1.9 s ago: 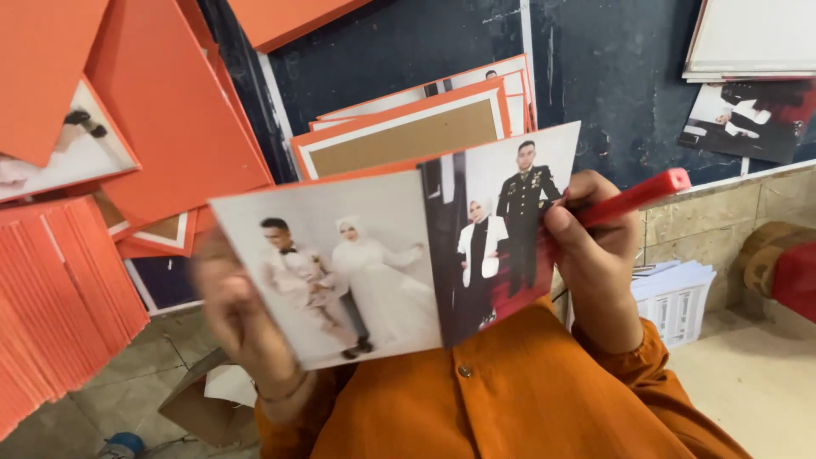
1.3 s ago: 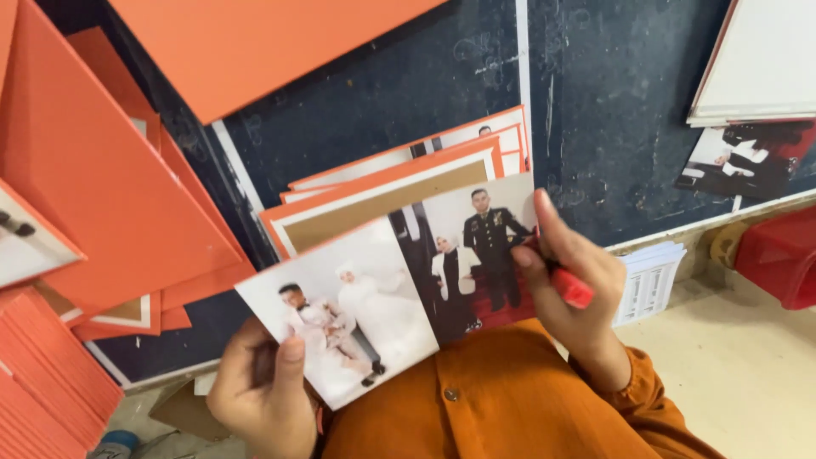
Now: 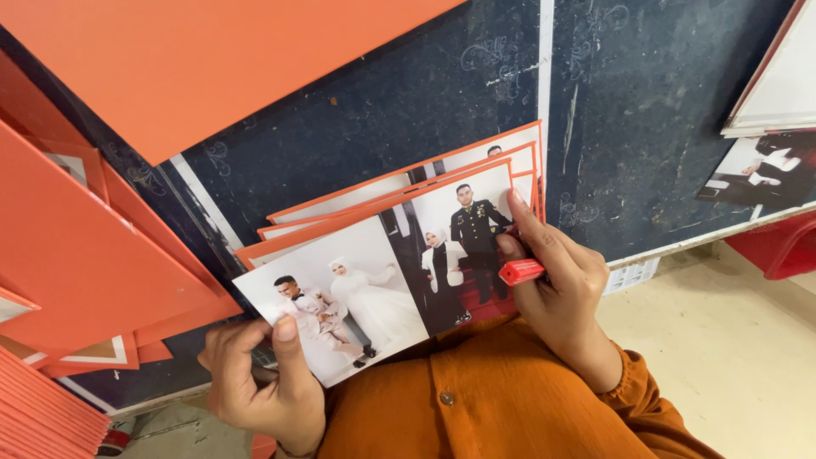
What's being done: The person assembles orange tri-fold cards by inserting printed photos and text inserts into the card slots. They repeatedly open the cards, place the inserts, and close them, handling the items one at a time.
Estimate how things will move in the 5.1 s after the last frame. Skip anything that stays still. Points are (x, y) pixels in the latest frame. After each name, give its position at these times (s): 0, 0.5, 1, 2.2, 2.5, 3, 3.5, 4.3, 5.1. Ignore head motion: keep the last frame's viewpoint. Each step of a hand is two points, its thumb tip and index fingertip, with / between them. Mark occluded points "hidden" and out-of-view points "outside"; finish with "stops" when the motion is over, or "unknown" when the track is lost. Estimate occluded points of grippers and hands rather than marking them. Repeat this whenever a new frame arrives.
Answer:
red utility knife: (523, 270) (524, 267) (533, 248) (504, 250) (595, 221) (573, 234) (552, 225) (550, 231) (530, 216)
tri-fold card with wedding photos: (389, 270) (392, 271) (397, 275) (402, 273) (406, 277) (403, 275) (403, 267) (401, 279) (396, 278)
left hand: (285, 316)/(280, 332) (289, 310)/(281, 323) (272, 309)/(277, 318) (290, 285)/(283, 306) (285, 295)/(284, 315) (288, 295)/(282, 315) (287, 298)/(282, 318) (289, 298)/(281, 324) (302, 314)/(275, 324)
right hand: (509, 237)/(514, 201) (509, 233)/(516, 201) (507, 224)/(516, 192) (507, 234)/(510, 205) (526, 262)/(535, 206) (515, 282)/(522, 270) (529, 269)/(530, 260) (520, 267)/(534, 275) (512, 248)/(564, 253)

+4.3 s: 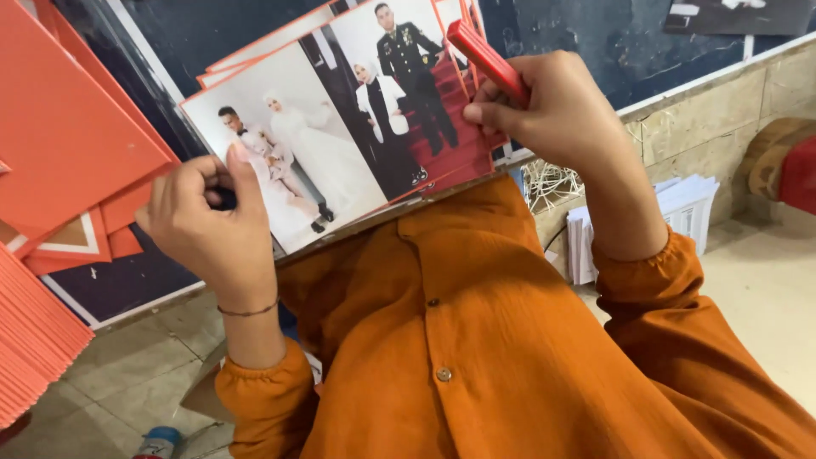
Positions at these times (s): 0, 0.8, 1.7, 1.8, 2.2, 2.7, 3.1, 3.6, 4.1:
red utility knife: (488, 61) (478, 72) (452, 134) (459, 128) outside (329, 166) (187, 120) (428, 141) (448, 109)
tri-fold card with wedding photos: (342, 125) (332, 138) (320, 148) (325, 138) (322, 138) (277, 147) (281, 155) (341, 144) (341, 129)
left hand: (231, 143)/(232, 181) (240, 150)/(223, 177) (225, 155)/(217, 176) (225, 147)/(217, 169) (231, 140)/(211, 178) (320, 214)/(234, 177) (311, 233)/(238, 199) (368, 214)/(315, 165) (410, 214)/(394, 161)
right hand: (469, 114)/(486, 120) (470, 117)/(521, 106) (458, 137)/(447, 88) (470, 123)/(453, 101) (430, 2)/outside (358, 121)/(329, 102) (238, 121)/(173, 111) (457, 160)/(432, 128) (424, 133)/(426, 81)

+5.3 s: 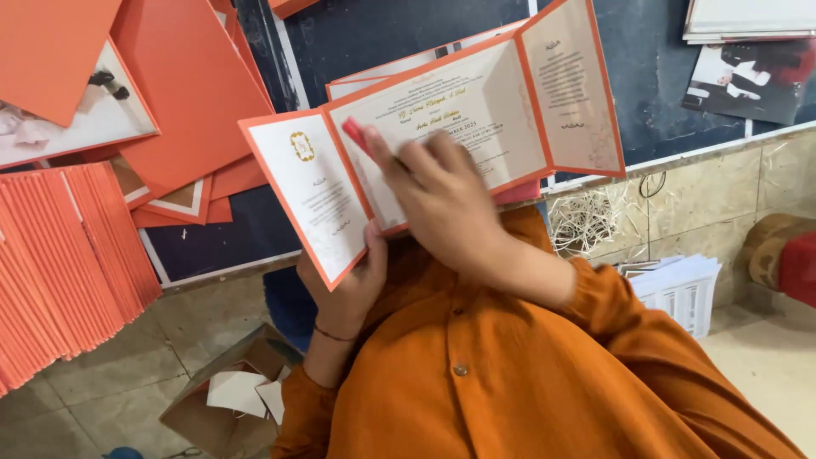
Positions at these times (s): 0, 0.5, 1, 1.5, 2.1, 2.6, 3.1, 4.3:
red utility knife: (361, 135) (440, 105) (607, 149) (492, 166) (742, 20) hidden hidden (693, 137)
tri-fold card with wedding photos: (440, 134) (438, 130) (461, 120) (436, 125) (447, 45) stops
orange card with brown cardboard panel: hidden hidden hidden hidden (461, 103) (456, 130) (441, 116) (441, 116)
left hand: (369, 223)/(341, 210) (389, 219)/(346, 190) (412, 191)/(386, 169) outside (346, 62)/(341, 19) (433, 157)/(429, 115) (494, 160)/(494, 107) (405, 178)/(399, 180)
right hand: (387, 165)/(365, 135) (466, 153)/(455, 141) (617, 180)/(609, 143) (478, 194)/(464, 146) (702, 12)/(742, 40) (703, 14)/outside unknown

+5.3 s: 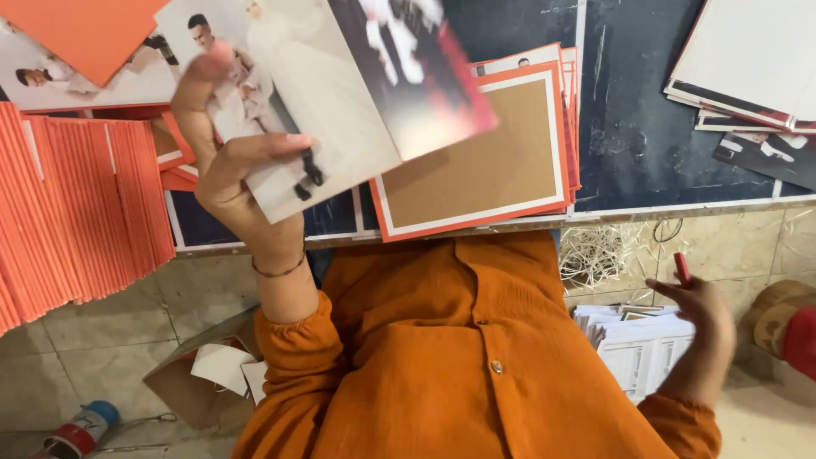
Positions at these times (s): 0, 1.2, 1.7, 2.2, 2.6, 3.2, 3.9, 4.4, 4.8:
red utility knife: (682, 269) (674, 211) (783, 266) (699, 214) (607, 158) (563, 149) (562, 144) (575, 143) (577, 143)
wedding photo sheet with white back: (325, 89) (791, 277) (366, 225) (376, 179) (461, 157) (463, 136) stops
left hand: (292, 136)/(311, 148) (477, 177)/(467, 128) (290, 235)/(255, 218) (297, 191)/(269, 157) (363, 174)/(359, 156) (376, 140)/(362, 173) (378, 140)/(362, 171) (383, 130)/(372, 163) (378, 126)/(367, 159)
right hand: (656, 282)/(674, 281) (754, 217)/(802, 111) outside (734, 224)/(747, 213) (574, 140)/(569, 137) (556, 134)/(568, 97) (556, 129)/(567, 93) stops

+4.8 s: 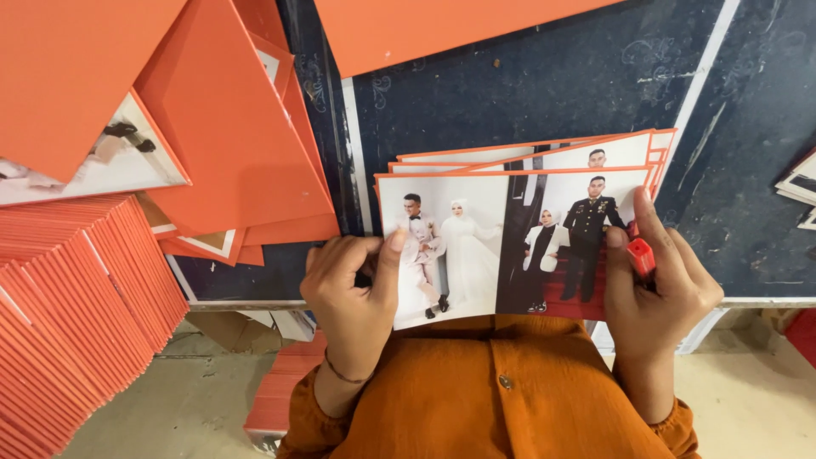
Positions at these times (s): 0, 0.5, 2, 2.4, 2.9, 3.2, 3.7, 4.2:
red utility knife: (641, 258) (626, 256) (673, 276) (657, 267) (605, 217) (514, 250) (389, 209) (444, 381)
wedding photo sheet with white back: (507, 245) (511, 244) (496, 238) (497, 241) (503, 246) (500, 252) (508, 270) (497, 292)
left hand: (401, 234)/(388, 265) (401, 231)/(390, 261) (401, 223)/(380, 254) (401, 223)/(379, 263) (408, 248)/(371, 257) (420, 241)/(375, 258) (417, 328)/(361, 295) (472, 336)/(469, 286)
right hand: (621, 227)/(645, 196) (625, 233)/(642, 197) (604, 287)/(612, 291) (600, 279)/(618, 296) (630, 233)/(603, 209) (547, 260)/(510, 243) (434, 218)/(390, 206) (454, 390)/(436, 386)

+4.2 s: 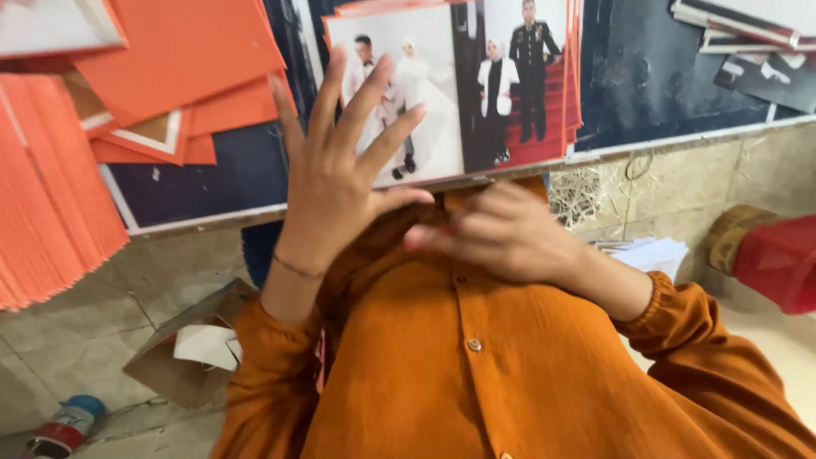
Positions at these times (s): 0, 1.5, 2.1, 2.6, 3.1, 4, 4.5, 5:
red utility knife: (421, 238) (411, 75) (727, 56) (704, 68) (580, 63) (675, 77) (745, 88) (639, 119)
orange card with brown cardboard panel: hidden (459, 80) (494, 55) (528, 35) (481, 113) hidden hidden hidden
wedding photo sheet with white back: (453, 89) hidden (413, 83) (493, 52) (482, 112) outside stops
orange card with brown cardboard panel: hidden hidden hidden hidden outside (571, 55) stops
left hand: (442, 198)/(426, 104) (376, 165)/(337, 139) (421, 60)/(401, 35) outside outside (491, 131)/(500, 57) (626, 24)/outside outside
right hand: (434, 254)/(413, 236) (455, 115)/(431, 70) (716, 62)/(676, 52) (671, 95)/(644, 81) (582, 74)/(594, 48) unknown

